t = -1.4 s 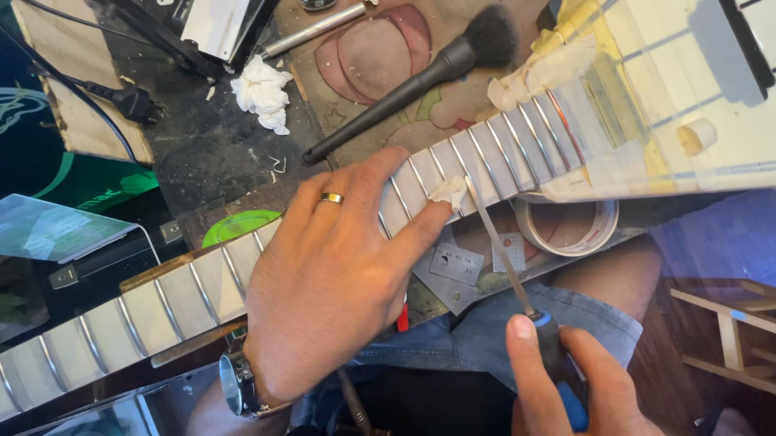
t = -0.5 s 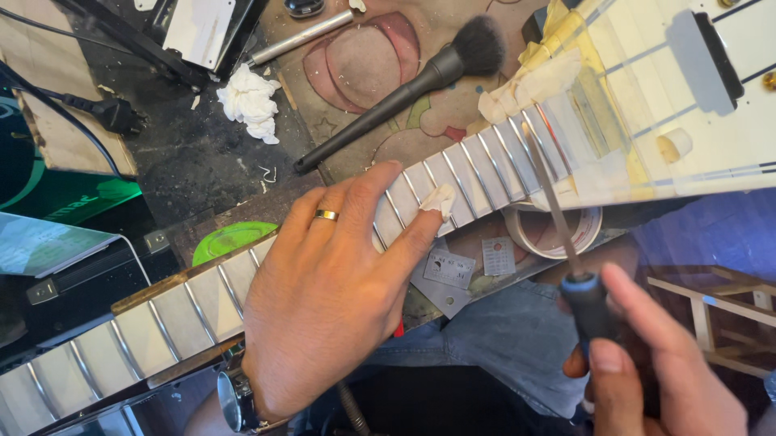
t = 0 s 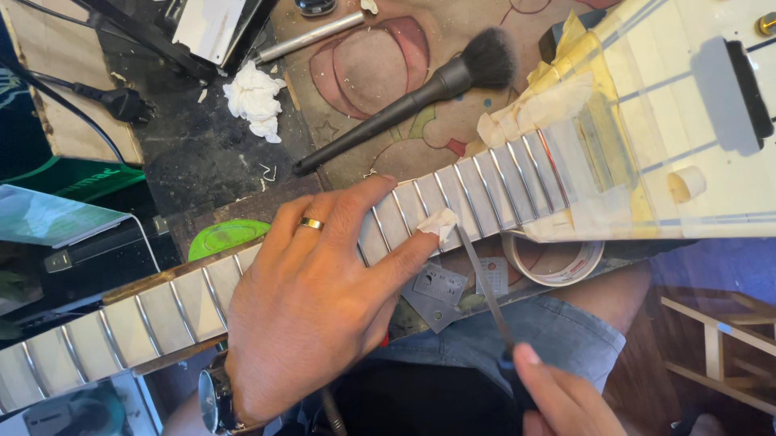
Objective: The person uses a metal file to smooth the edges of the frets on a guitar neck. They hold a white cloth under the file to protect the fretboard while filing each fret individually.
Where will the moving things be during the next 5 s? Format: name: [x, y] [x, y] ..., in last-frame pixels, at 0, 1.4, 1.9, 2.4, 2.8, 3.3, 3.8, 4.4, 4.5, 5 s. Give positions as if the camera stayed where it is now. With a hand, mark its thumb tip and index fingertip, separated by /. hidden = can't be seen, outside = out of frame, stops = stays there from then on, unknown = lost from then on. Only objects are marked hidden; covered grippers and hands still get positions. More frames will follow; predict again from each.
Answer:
metal file with black and blue handle: [507, 339] [505, 261] [545, 328] [497, 321] [476, 265] [494, 279] [502, 343] [487, 307] [481, 288] [494, 283]
small white cloth wad: [439, 224] [420, 210] [462, 251] [443, 240] [440, 241] [441, 241] [440, 243] [440, 244] [435, 247] [419, 229]
left hand: [400, 262]/[427, 236] [422, 260]/[410, 228] [446, 309]/[444, 257] [424, 284]/[428, 254] [401, 263]/[431, 253] [411, 266]/[430, 251] [384, 264]/[430, 259] [387, 260]/[433, 259] [395, 260]/[431, 262] [418, 267]/[415, 238]
right hand: [537, 413]/[526, 342] [550, 331]/[527, 261] [571, 416]/[571, 338] [532, 412]/[525, 336] [503, 341]/[493, 272] [520, 351]/[510, 285] [528, 414]/[520, 353] [504, 370]/[507, 320] [508, 362]/[509, 302] [516, 366]/[523, 301]

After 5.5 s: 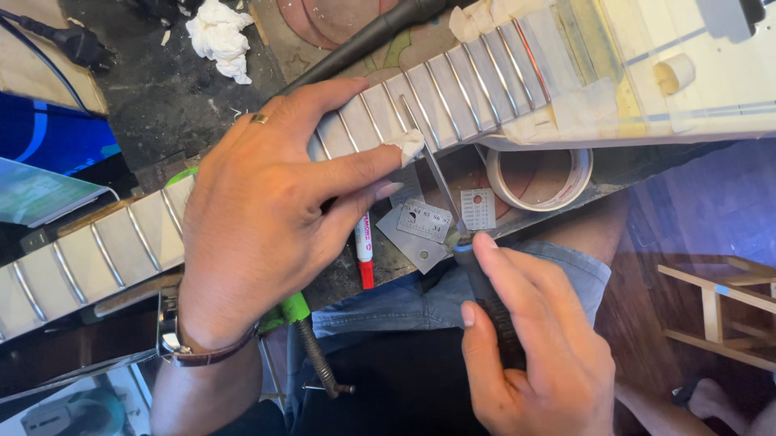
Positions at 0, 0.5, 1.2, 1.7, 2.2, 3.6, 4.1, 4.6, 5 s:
metal file with black and blue handle: [461, 230] [446, 168] [463, 214] [524, 192] [560, 237] [582, 260] [574, 262] [562, 270] [555, 270]
small white cloth wad: [407, 145] [410, 133] [405, 138] [359, 184] [298, 386] hidden hidden hidden hidden
left hand: [382, 180]/[395, 162] [363, 186]/[397, 150] [370, 179]/[391, 148] [360, 226]/[334, 214] [303, 366]/[306, 378] unknown
right hand: [484, 298]/[483, 243] [461, 252]/[453, 183] [497, 303]/[460, 221] [529, 269]/[526, 206] [567, 316]/[587, 261] [588, 334]/[605, 282] [583, 334]/[596, 283] [572, 339]/[586, 290] [566, 339]/[579, 291]

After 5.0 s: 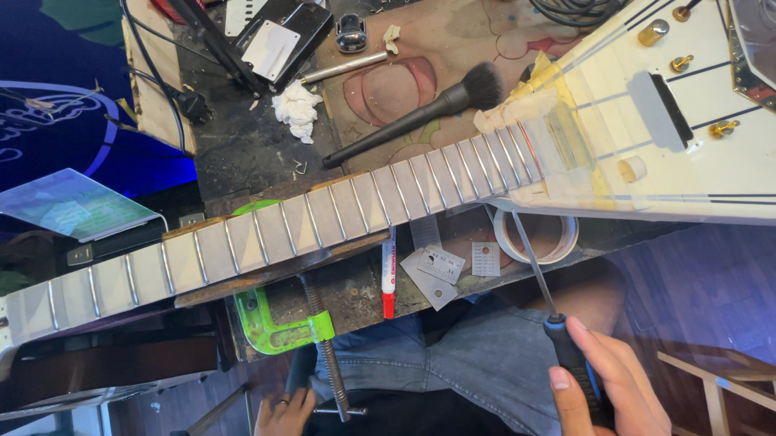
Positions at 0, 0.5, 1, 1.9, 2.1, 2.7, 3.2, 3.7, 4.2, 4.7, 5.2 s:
metal file with black and blue handle: [550, 306] [534, 312] [540, 321] [535, 325] [528, 327] [551, 302] [571, 296] [519, 308] [503, 318] [513, 322] [526, 328]
small white cloth wad: hidden hidden hidden [246, 413] outside [369, 172] [348, 170] [361, 166] [359, 168] [423, 150] hidden
left hand: [297, 399]/[309, 391] [305, 416]/[314, 399] [306, 412]/[299, 413] outside/[254, 412] outside [380, 265]/[359, 177] [327, 211]/[347, 180] [367, 245]/[356, 182] [373, 248]/[356, 179] [427, 235]/[419, 161] [454, 243]/[424, 180]
right hand: [560, 367]/[570, 326] [544, 371]/[554, 330] [551, 381]/[560, 337] [548, 385]/[563, 337] [539, 386]/[554, 339] [543, 362]/[581, 307] [550, 359]/[609, 316] [518, 378]/[547, 325] [508, 385]/[526, 338] [515, 385]/[536, 340] [523, 393]/[549, 348]

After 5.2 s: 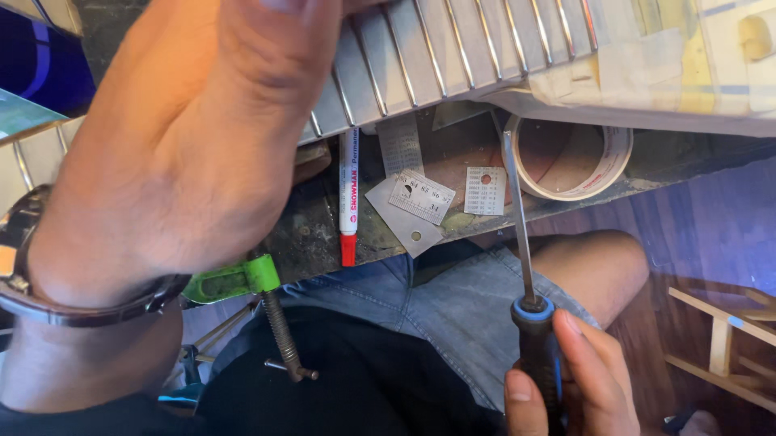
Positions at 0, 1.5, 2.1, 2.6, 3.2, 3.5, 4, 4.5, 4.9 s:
metal file with black and blue handle: [530, 291] [455, 234] [450, 207] [444, 197] [420, 83] [453, 151] [429, 111] [443, 108] [445, 151]
small white cloth wad: hidden [396, 109] [391, 95] [391, 88] [385, 84] [385, 72] [386, 67] [385, 72] [387, 56]
left hand: [419, 172]/[370, 54] [308, 153]/[368, 118] [327, 136]/[365, 108] [327, 138]/[363, 109] [317, 134]/[367, 95] [324, 125]/[368, 83] [326, 125]/[370, 82] [330, 124]/[375, 75] [337, 110]/[369, 73]
right hand: [516, 373]/[559, 318] [469, 310]/[472, 253] [468, 291]/[475, 217] [464, 284]/[468, 213] [440, 192]/[455, 89] [479, 246]/[495, 156] [454, 208]/[458, 114] [472, 207]/[482, 112] [483, 246]/[473, 148]

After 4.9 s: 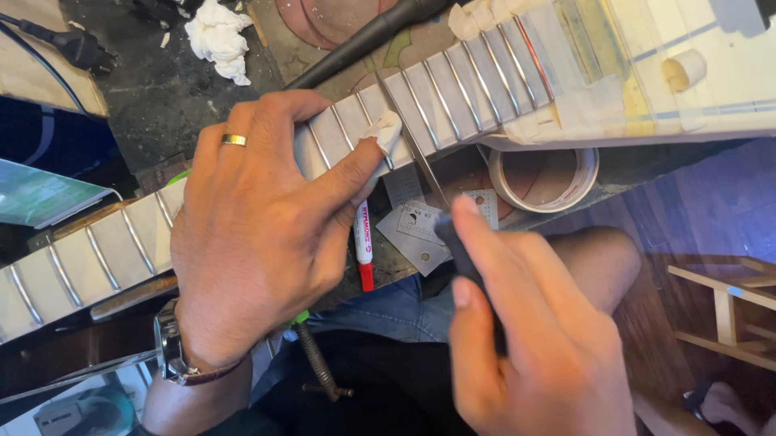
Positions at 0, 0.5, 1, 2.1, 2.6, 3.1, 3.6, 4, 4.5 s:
metal file with black and blue handle: [441, 206] [458, 226] [436, 199] [452, 255] [438, 202] [459, 252] [471, 272] [459, 229] [448, 215]
small white cloth wad: [384, 131] [390, 142] [387, 140] [395, 165] [393, 161] [394, 165] [398, 163] [397, 164] [386, 174]
left hand: [349, 176]/[372, 146] [341, 186]/[375, 160] [344, 184]/[373, 156] [334, 192]/[377, 176] [320, 199]/[378, 173] [336, 188]/[379, 174] [326, 198]/[377, 181] [336, 189]/[386, 175] [354, 182]/[375, 186]
right hand: [482, 277]/[463, 202] [500, 308]/[486, 225] [467, 275]/[470, 191] [473, 313]/[475, 256] [463, 269]/[462, 199] [486, 325]/[488, 252] [499, 339]/[491, 281] [493, 302]/[492, 224] [491, 287]/[480, 213]

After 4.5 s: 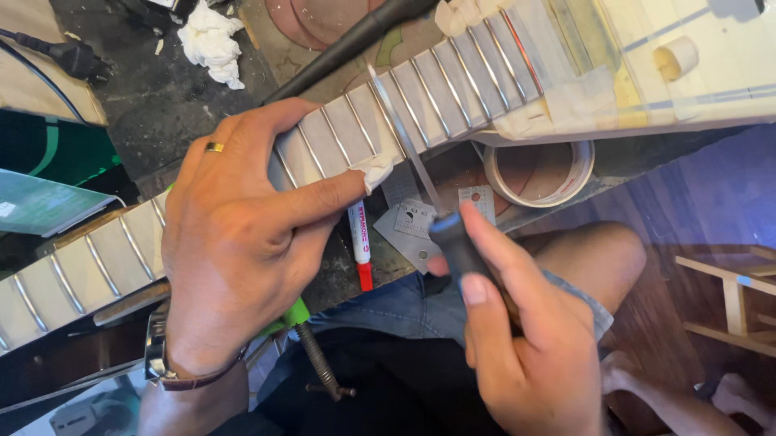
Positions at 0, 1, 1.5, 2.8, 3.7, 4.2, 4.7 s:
metal file with black and blue handle: [439, 210] [453, 226] [457, 234] [454, 242] [455, 264] [433, 212] [427, 205]
small white cloth wad: [375, 171] [385, 166] [381, 166] [386, 164] [373, 168] [384, 158] [380, 159]
left hand: [343, 180]/[365, 183] [326, 186]/[372, 173] [326, 179]/[367, 179] [324, 188]/[369, 170] [337, 174]/[366, 183] [316, 198]/[365, 170] [327, 186]/[368, 173]
right hand: [483, 281]/[472, 207] [483, 297]/[487, 228] [485, 304]/[488, 233] [490, 304]/[478, 238] [486, 330]/[478, 279] [453, 277]/[453, 217] [455, 276]/[456, 205]

